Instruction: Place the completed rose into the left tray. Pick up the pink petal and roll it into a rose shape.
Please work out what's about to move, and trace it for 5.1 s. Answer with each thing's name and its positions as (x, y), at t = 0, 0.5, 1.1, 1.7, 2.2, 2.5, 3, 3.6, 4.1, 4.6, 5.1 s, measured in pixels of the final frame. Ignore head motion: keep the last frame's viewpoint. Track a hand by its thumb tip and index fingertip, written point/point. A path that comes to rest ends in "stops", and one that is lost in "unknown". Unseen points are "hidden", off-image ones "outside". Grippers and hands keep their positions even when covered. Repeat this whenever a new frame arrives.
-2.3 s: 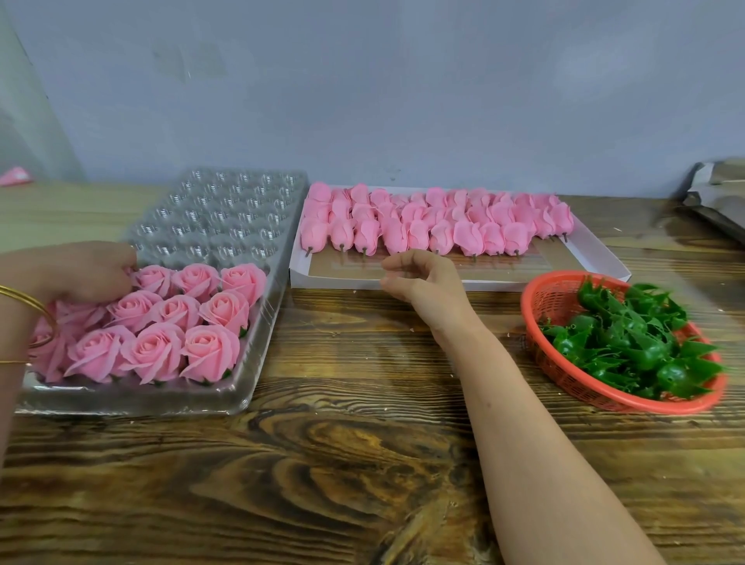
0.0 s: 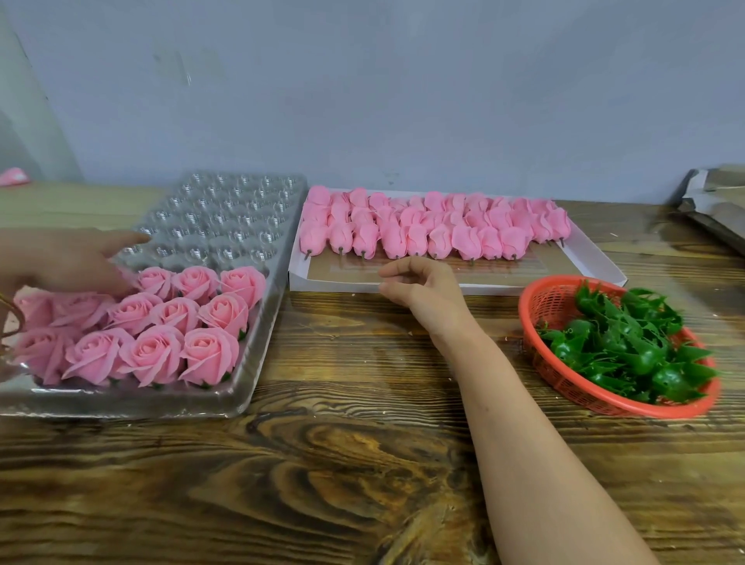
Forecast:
open pink rose: (122, 277) (107, 279) stops
pink rosebud: (512, 242) (512, 242) (512, 242) (512, 242) (512, 242) (512, 242) (507, 244) (510, 244) (509, 242) (536, 219) (468, 160)
left hand: (124, 297)/(140, 238) (304, 148)/(317, 143) (379, 245)/(377, 259) (377, 252)/(376, 269) stops
right hand: (378, 287)/(377, 274) (379, 288)/(378, 276) (388, 281)/(387, 267) (501, 201)/(510, 193) (512, 229)/(524, 230) (509, 237)/(525, 244) (502, 248)/(507, 251) (507, 244)/(522, 251) (515, 253)/(541, 235) (538, 230)/(557, 227) (476, 177)/(487, 179)

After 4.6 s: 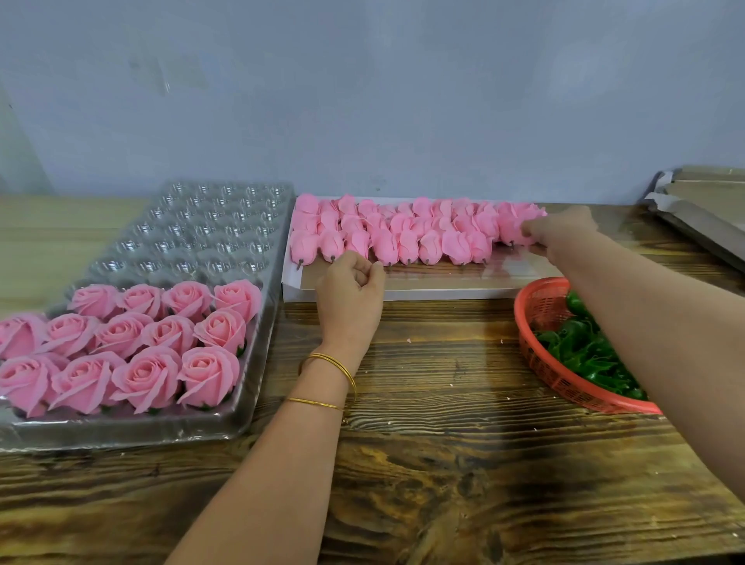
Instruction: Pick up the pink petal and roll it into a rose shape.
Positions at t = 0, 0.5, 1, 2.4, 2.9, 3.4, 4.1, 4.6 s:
pink rosebud: (527, 225) (467, 170) (404, 233) (379, 270) (388, 279) (368, 267) stops
left hand: (377, 262)/(378, 275) (377, 263)/(375, 278) (394, 246)/(399, 258) (411, 271)/(401, 273) (410, 276)/(413, 279) (397, 253)/(389, 265) (413, 265)/(410, 271) (410, 267)/(405, 277)
right hand: (525, 233)/(541, 230) (466, 184)/(477, 186) (400, 256)/(413, 260) (400, 259)/(396, 252) (380, 278)/(383, 264) (385, 315)/(379, 274) (371, 305)/(387, 257) (369, 311)/(383, 259)

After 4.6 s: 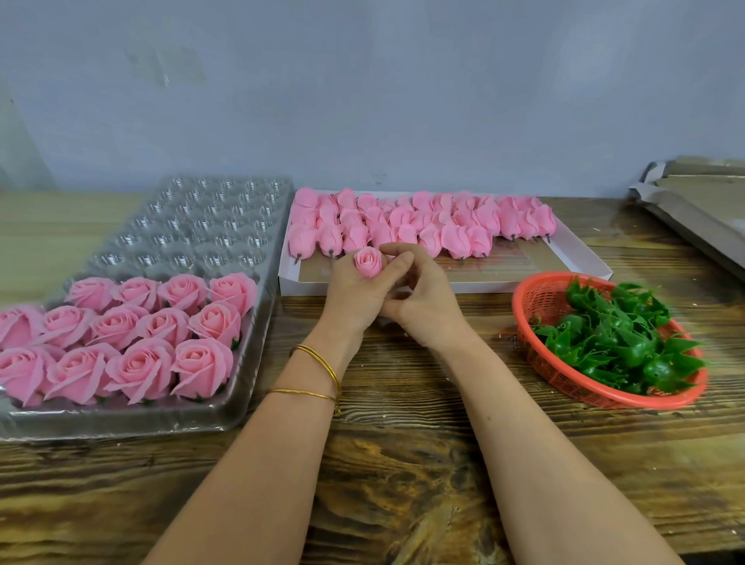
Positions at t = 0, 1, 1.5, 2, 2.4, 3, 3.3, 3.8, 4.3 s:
pink rosebud: (368, 262) (370, 260) (369, 264) (366, 261) (367, 263) (376, 270) (373, 274) (373, 277) (361, 259)
left hand: (407, 261)/(402, 271) (401, 251)/(404, 265) (406, 254)/(405, 267) (397, 239)/(404, 266) (403, 252)/(408, 264) (408, 257)/(407, 272) (411, 260)/(406, 281) (414, 259)/(414, 278) (386, 244)/(384, 269)
right hand: (365, 305)/(380, 253) (365, 300)/(376, 249) (369, 298)/(382, 245) (364, 299)/(373, 252) (371, 295)/(384, 240) (380, 257)/(392, 242) (373, 265)/(387, 243) (373, 267)/(384, 250) (381, 297)/(376, 270)

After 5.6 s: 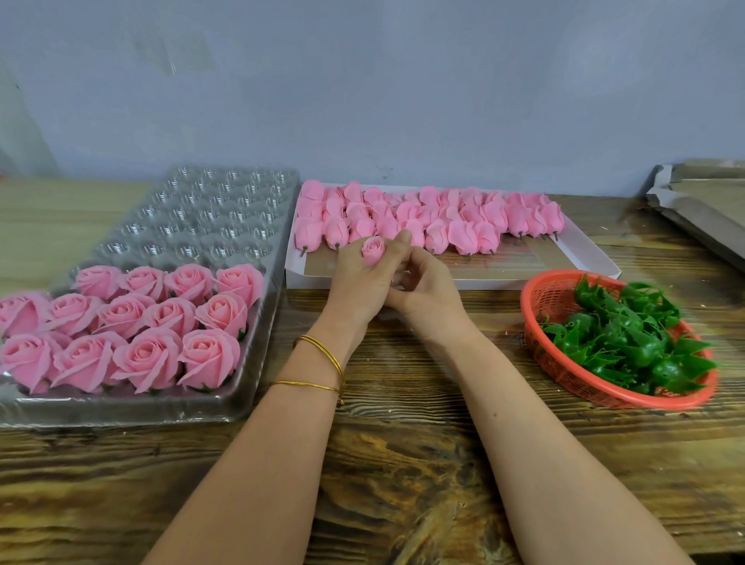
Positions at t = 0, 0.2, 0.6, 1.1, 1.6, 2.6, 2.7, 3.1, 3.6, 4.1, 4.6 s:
left hand: (408, 232)/(412, 254) (412, 236)/(410, 251) (403, 229)/(399, 261) (410, 234)/(412, 255) (396, 223)/(399, 262) (395, 224)/(403, 249) (401, 226)/(408, 253) (398, 231)/(393, 253) (407, 230)/(407, 247) (395, 242)/(393, 261) (412, 256)/(422, 246)
right hand: (368, 291)/(376, 262) (371, 288)/(369, 257) (369, 294)/(364, 264) (370, 288)/(369, 260) (368, 297)/(369, 269) (365, 292)/(377, 267) (364, 290)/(372, 266) (368, 286)/(362, 260) (366, 285)/(367, 258) (386, 252)/(382, 245) (382, 248)/(382, 249)

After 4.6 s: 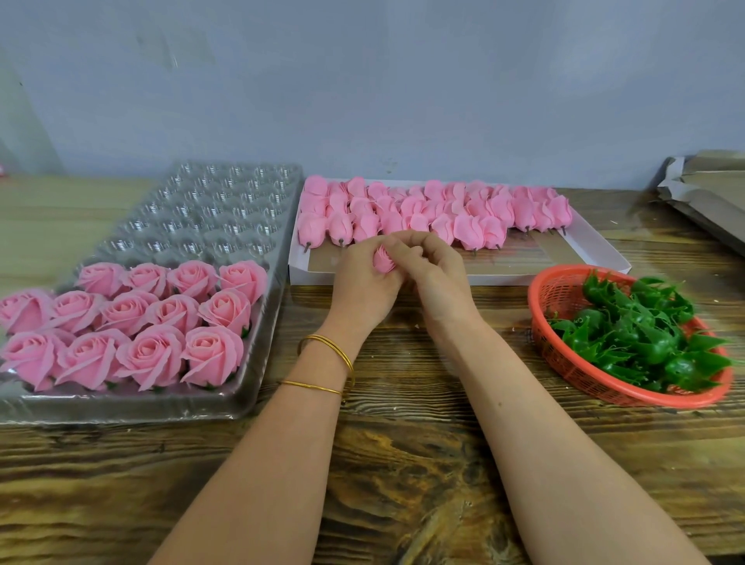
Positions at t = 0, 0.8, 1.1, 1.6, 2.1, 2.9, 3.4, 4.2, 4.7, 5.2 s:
pink rosebud: (383, 259) (360, 242) (363, 241) (359, 241) (360, 240) (358, 240) (360, 240) (363, 240) stops
left hand: (417, 252)/(427, 241) (395, 219)/(390, 245) (401, 225)/(406, 239) (398, 223)/(391, 245) (389, 213)/(395, 246) (398, 217)/(396, 249) (393, 212)/(404, 241) (396, 212)/(400, 249) (397, 216)/(393, 257) (401, 217)/(402, 253)
right hand: (386, 244)/(387, 245) (379, 284)/(376, 253) (366, 284)/(379, 254) (370, 273)/(364, 252) (363, 288)/(368, 255) (366, 277)/(358, 265) (364, 279)/(375, 258) (364, 279)/(370, 253) (371, 274)/(362, 253) (367, 278)/(369, 252)

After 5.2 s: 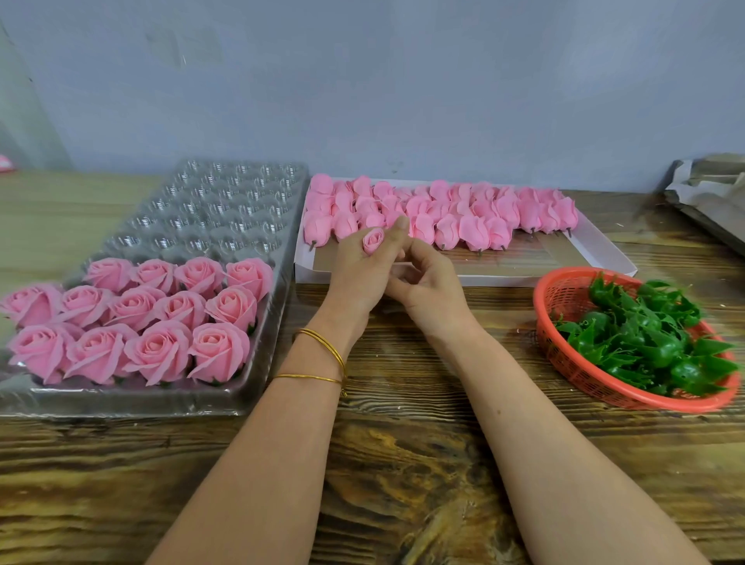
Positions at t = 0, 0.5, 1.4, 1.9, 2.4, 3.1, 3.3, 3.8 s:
pink rosebud: (372, 241) (369, 241) (373, 243) (385, 260) (384, 253) (378, 245) (375, 245) (370, 242)
left hand: (407, 216)/(408, 252) (399, 210)/(396, 259) (396, 218)/(397, 258) (422, 243)/(424, 261) (404, 235)/(404, 268) (412, 227)/(413, 250) (415, 228)/(416, 249) (401, 215)/(404, 257)
right hand: (373, 278)/(375, 251) (373, 282)/(373, 257) (396, 251)/(392, 244) (386, 251)/(394, 245) (399, 242)/(393, 249) (378, 282)/(384, 253) (377, 278)/(378, 251) (375, 285)/(377, 255)

